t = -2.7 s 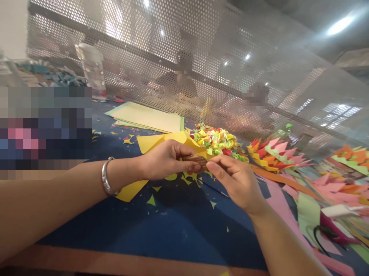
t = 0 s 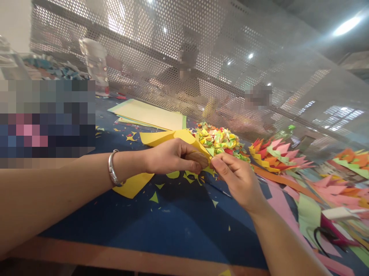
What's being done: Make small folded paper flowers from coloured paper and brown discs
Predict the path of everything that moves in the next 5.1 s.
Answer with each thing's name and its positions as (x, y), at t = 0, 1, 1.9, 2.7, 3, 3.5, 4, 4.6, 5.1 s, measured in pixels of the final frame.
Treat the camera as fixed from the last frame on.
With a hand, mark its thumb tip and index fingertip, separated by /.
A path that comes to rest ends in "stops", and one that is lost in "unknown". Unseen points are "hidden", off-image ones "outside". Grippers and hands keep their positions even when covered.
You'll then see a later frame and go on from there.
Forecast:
large yellow paper sheet: (178, 136) (177, 136) (177, 136) (178, 137) (178, 137) (179, 139) (182, 140) (186, 145) (175, 120)
large brown disc: (198, 159) (200, 155) (201, 159) (199, 162) (199, 164) (197, 166) (195, 176) stops
left hand: (200, 172)/(206, 174) (210, 160)/(201, 166) (209, 168)/(207, 171) (207, 171)/(198, 177) (207, 173)/(190, 177) (205, 178)/(193, 183) (208, 169)/(195, 180) (180, 158)/(183, 154) (168, 126)/(172, 113)
right hand: (213, 159)/(215, 174) (219, 157)/(216, 169) (213, 161)/(217, 177) (212, 162)/(219, 180) (210, 163)/(218, 180) (208, 165)/(220, 183) (217, 155)/(214, 168) (215, 155)/(213, 168) (221, 153)/(217, 164)

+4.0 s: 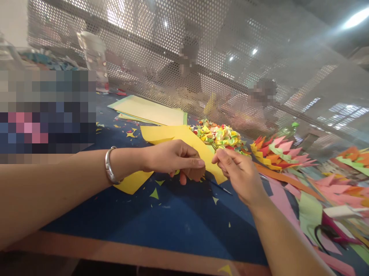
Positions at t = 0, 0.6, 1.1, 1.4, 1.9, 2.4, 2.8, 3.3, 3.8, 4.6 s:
large yellow paper sheet: (182, 136) (186, 141) (175, 116) (159, 114) (157, 118) stops
small dark-handled scissors: hidden hidden (220, 159) (219, 161) (208, 169) (208, 169) (208, 168) (204, 173) (206, 183) (206, 183)
yellow paper circle: hidden (187, 173) (187, 173) (187, 173) (187, 173) (187, 173) (189, 167) (191, 150) (196, 159) (201, 161)
left hand: (208, 166)/(196, 176) (181, 155)/(184, 150) (169, 122)/(173, 109) (163, 132)/(168, 119) (180, 159)/(177, 157) (185, 172)/(189, 163) (184, 160)/(183, 161) (190, 153)/(192, 149) (197, 162)/(200, 162) (204, 165)/(208, 167)
right hand: (218, 151)/(215, 165) (216, 152)/(214, 165) (222, 149)/(218, 160) (216, 152)/(215, 163) (192, 176)/(199, 168) (200, 170)/(202, 173) (201, 170)/(204, 174) (199, 176)/(206, 177) (206, 166)/(200, 165) (205, 164)/(206, 169)

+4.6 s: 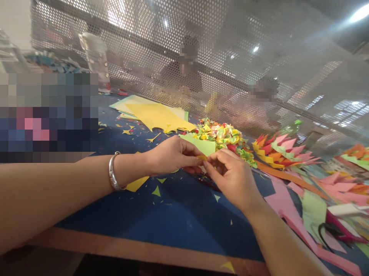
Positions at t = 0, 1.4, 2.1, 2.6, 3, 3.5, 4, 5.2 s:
left hand: (205, 163)/(209, 165) (202, 165)/(198, 165) (204, 159)/(199, 165) (200, 164)/(195, 165) (194, 164)/(192, 164) (198, 166)/(194, 169) (196, 168)/(192, 169) (206, 153)/(204, 160)
right hand: (206, 162)/(207, 167) (205, 161)/(207, 166) (205, 161)/(208, 167) (203, 163)/(207, 170) (204, 164)/(209, 172) (205, 168)/(209, 175) (208, 168)/(208, 172) (203, 162)/(201, 163)

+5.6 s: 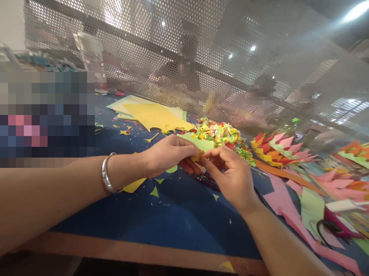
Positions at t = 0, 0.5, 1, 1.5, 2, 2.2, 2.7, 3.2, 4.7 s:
yellow paper circle: (198, 156) (198, 157) (196, 164) (194, 164) (197, 159) (197, 160) (197, 164) (200, 161) (187, 180)
green paper circle: (171, 169) (171, 169) (171, 169) (171, 169) (171, 169) (171, 169) (171, 169) (171, 169) (194, 158)
left hand: (203, 155)/(205, 164) (202, 154)/(205, 167) (199, 161)/(204, 174) (198, 160)/(201, 177) (202, 166)/(199, 172) (203, 165)/(198, 173) (201, 170)/(197, 177) (197, 157)/(191, 168) (195, 160)/(196, 160)
right hand: (202, 159)/(203, 161) (203, 159)/(204, 161) (200, 162)/(203, 163) (198, 165)/(201, 162) (200, 161)/(205, 163) (201, 161)/(205, 164) (201, 161)/(205, 166) (206, 157)/(209, 164) (200, 164)/(198, 167)

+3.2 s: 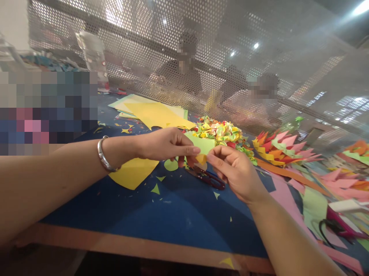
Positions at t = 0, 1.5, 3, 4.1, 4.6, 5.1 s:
yellow paper circle: (201, 159) (188, 178) stops
green paper circle: (171, 164) (195, 156) (194, 144) (195, 150) (193, 143) (195, 149)
left hand: (198, 155)/(191, 166) (196, 158)/(197, 158) (198, 150)/(194, 155) (191, 157)/(193, 157) (197, 145)/(192, 146) (196, 155)/(197, 162)
right hand: (207, 155)/(210, 162) (201, 162)/(199, 165) (199, 151)/(199, 157) (199, 159)/(200, 164) (200, 157)/(197, 153) (199, 156)/(199, 158)

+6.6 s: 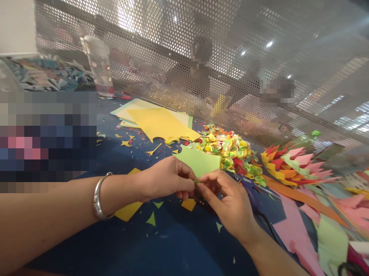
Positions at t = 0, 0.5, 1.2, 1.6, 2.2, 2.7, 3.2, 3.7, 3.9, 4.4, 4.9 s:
yellow paper circle: (189, 205) (189, 205) (189, 205) (189, 205) (189, 205) (188, 206) (188, 208) (198, 191) stops
green paper circle: (197, 182) (197, 183) (199, 184) (198, 182) (197, 184) (194, 174) (194, 175) (199, 176) (200, 182) stops
left hand: (193, 189)/(197, 195) (196, 191)/(196, 195) (203, 189)/(194, 195) (200, 188)/(194, 190) (195, 188)/(187, 192) (194, 171)/(194, 173) (198, 171)/(197, 173) (201, 174)/(199, 175) (203, 180)/(203, 179) (203, 185)/(204, 182) (204, 187)/(201, 181)
right hand: (199, 185)/(200, 185) (201, 184)/(202, 189) (204, 179)/(205, 191) (203, 179)/(206, 191) (201, 178)/(203, 187) (193, 204)/(194, 202) (193, 206)/(195, 208) (205, 188)/(206, 193) (205, 188)/(207, 193) (204, 189)/(204, 194) (205, 186)/(205, 187)

